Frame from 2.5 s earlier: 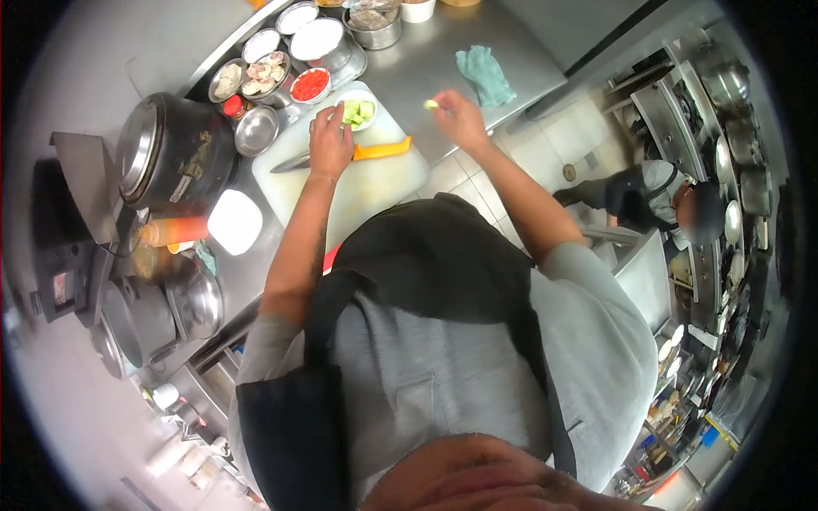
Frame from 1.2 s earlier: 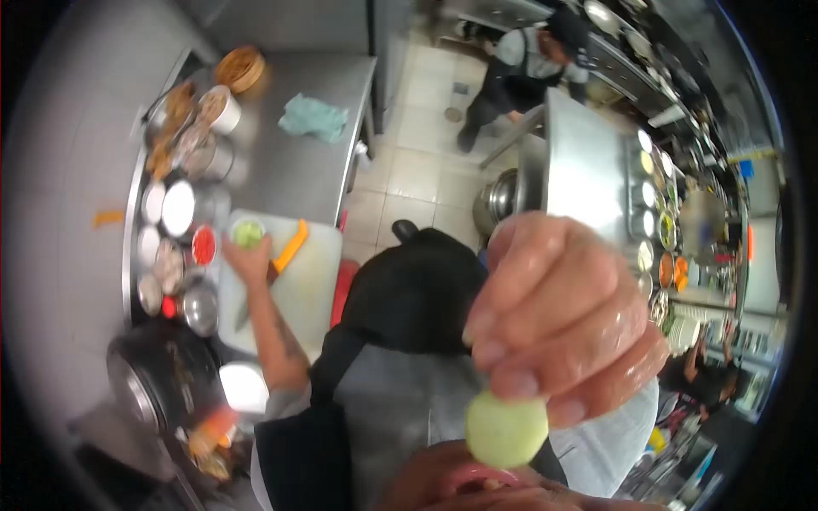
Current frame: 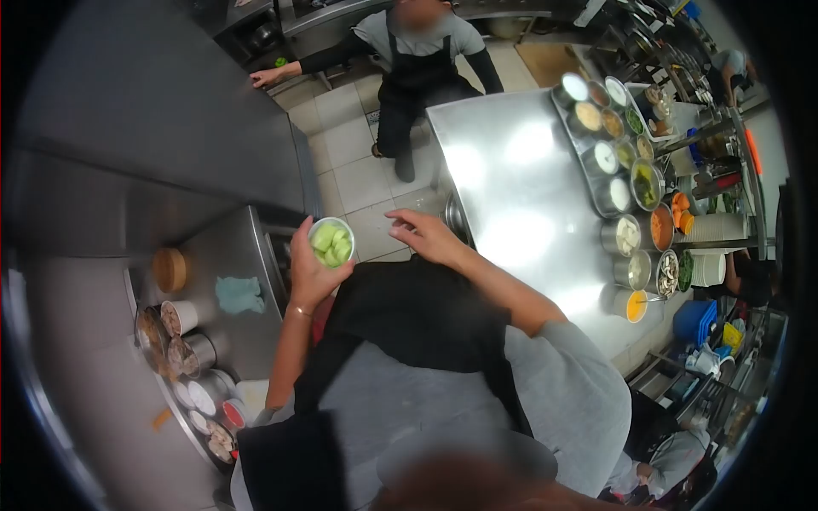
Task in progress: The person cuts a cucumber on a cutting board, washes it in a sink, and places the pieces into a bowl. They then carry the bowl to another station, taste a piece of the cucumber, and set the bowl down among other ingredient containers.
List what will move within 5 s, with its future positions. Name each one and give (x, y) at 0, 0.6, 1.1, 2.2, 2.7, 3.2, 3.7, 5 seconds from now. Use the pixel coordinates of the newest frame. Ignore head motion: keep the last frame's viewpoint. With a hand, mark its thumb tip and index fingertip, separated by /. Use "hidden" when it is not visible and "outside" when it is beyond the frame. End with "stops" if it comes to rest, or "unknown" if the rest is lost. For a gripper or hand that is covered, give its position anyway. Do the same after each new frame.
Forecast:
small white bowl of cucumber pieces: (331, 243) (413, 177) (503, 183) (553, 151) stops
left hand: (348, 260)/(309, 218) (362, 184)/(340, 136) (317, 129)/(305, 100) (457, 124)/(456, 124) (533, 153)/(570, 161) (511, 156)/(557, 164) (501, 148)/(552, 160) (364, 184)/(363, 187)
right hand: (395, 233)/(391, 216) (429, 162)/(416, 168) (519, 179)/(505, 183) (513, 131)/(532, 109) (450, 140)/(454, 126) (447, 142)/(453, 126) (509, 144)/(533, 153) (472, 137)/(480, 119)

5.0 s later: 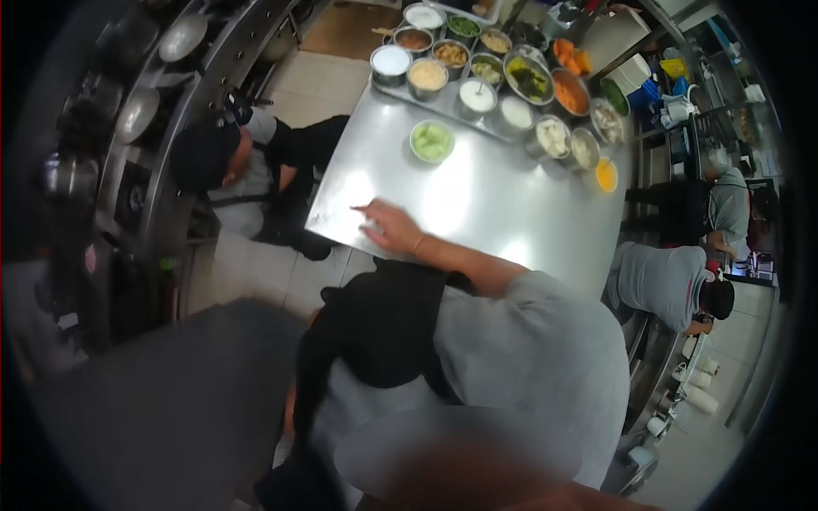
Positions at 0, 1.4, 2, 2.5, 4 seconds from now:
small white bowl of cucumber pieces: (432, 142) (249, 240) (147, 216) (156, 165) (270, 11)
left hand: (329, 315)/(329, 313) (246, 327)/(248, 325) (197, 280)/(199, 277) (171, 206)/(176, 205) (256, 5)/(265, 12)
right hand: (367, 228)/(356, 208) (256, 262)/(225, 220) (154, 230)/(130, 203) (154, 181)/(147, 145) (236, 83)/(261, 70)

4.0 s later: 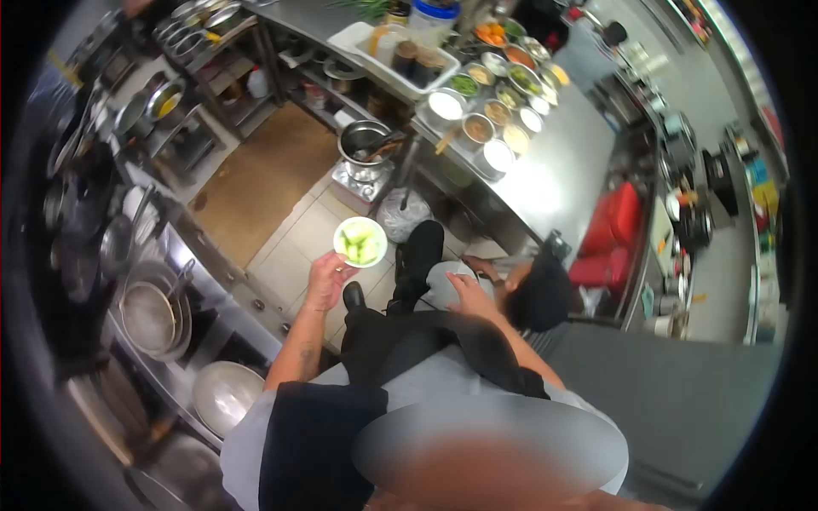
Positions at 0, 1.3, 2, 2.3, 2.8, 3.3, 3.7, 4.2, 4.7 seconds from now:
small white bowl of cucumber pieces: (360, 243) (374, 147) (379, 123) (415, 119) (412, 118) (379, 108) (318, 96) (252, 63) (253, 38)
left hand: (345, 259)/(355, 251) (353, 150)/(358, 154) (357, 125)/(363, 131) (391, 117)/(399, 126) (387, 115)/(396, 122) (357, 110)/(366, 116) (301, 104)/(310, 108) (243, 74)/(250, 77) (243, 49)/(248, 51)
right hand: (450, 306)/(450, 273) (506, 163)/(509, 163) (499, 138)/(499, 140) (449, 80)/(455, 82) (431, 62)/(438, 64) (388, 95)/(392, 90) (325, 81)/(320, 72) (260, 54)/(248, 35) (290, 58)/(294, 39)

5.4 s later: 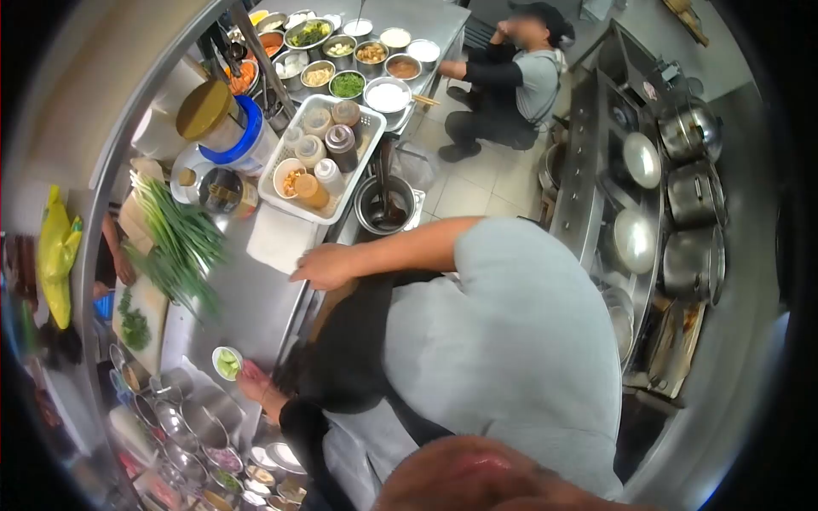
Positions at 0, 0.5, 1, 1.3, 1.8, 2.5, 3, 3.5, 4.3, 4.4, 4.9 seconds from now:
small white bowl of cucumber pieces: (227, 364) (201, 342) stops
left hand: (237, 368)/(239, 362) (256, 372)/(257, 363) (146, 417)/(124, 416) (109, 406)/(85, 409) (106, 389)/(82, 387) (107, 390)/(84, 384) (109, 386)/(86, 382) (109, 386)/(86, 386) (217, 341)/(208, 341) (224, 343)/(214, 340) outside
right hand: (318, 287)/(298, 281) (488, 296)/(494, 289) (400, 268)/(402, 264) (404, 268)/(405, 264) (463, 255)/(466, 252) (353, 275)/(354, 265) (303, 294)/(300, 283) (269, 251)/(256, 241) (273, 254)/(262, 244) stops

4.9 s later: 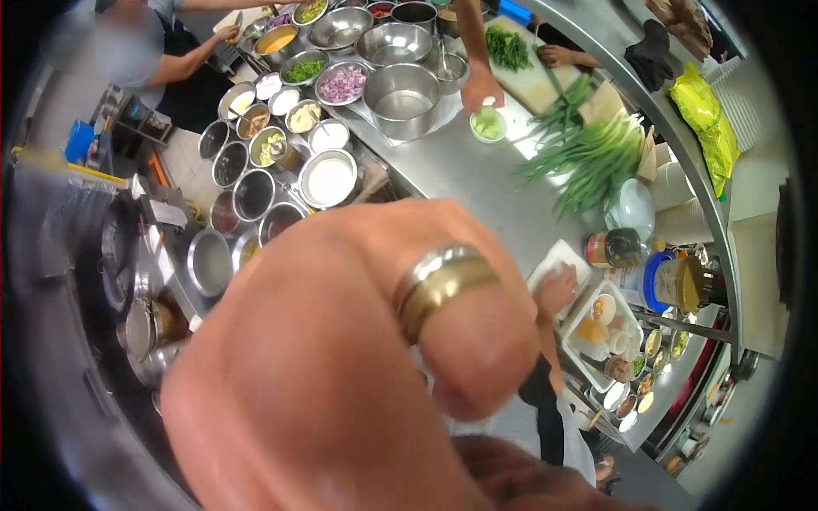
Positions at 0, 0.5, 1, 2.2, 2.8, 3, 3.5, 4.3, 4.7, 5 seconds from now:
small white bowl of cucumber pieces: (488, 124) (488, 124) (488, 124) (455, 150) (281, 125) (227, 143) (200, 165) (187, 164) stops
left hand: (509, 396)/(480, 378) (532, 233)/(561, 210) (503, 139)/(473, 104) (462, 167)/(432, 129) (301, 127)/(249, 123) (244, 137)/(199, 151) (215, 156)/(174, 179) (196, 154)/(162, 180) stops

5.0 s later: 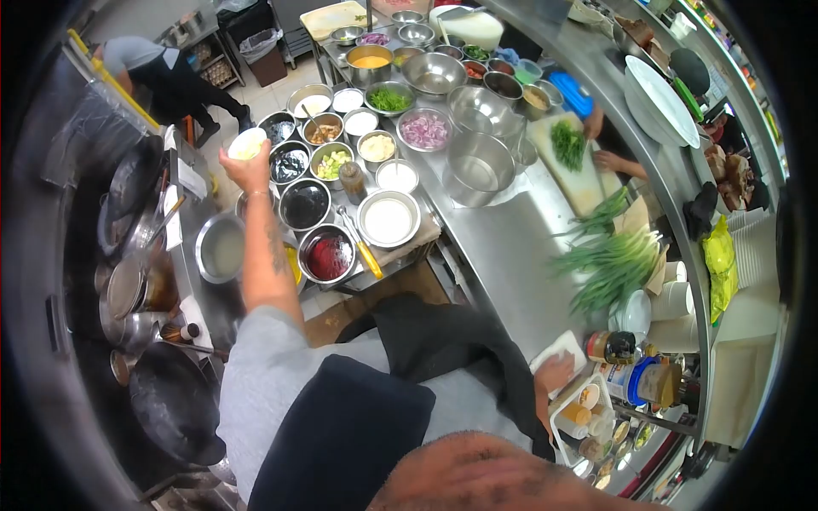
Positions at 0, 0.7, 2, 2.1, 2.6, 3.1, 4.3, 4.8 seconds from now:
small white bowl of cucumber pieces: (247, 144) (249, 145) (264, 135) (264, 136) (269, 133) (271, 132) hidden (254, 113)
left hand: (266, 140)/(220, 149) (269, 140)/(222, 150) (284, 133)/(235, 138) (284, 134)/(235, 138) (290, 131)/(240, 133) (291, 130)/(242, 131) unknown

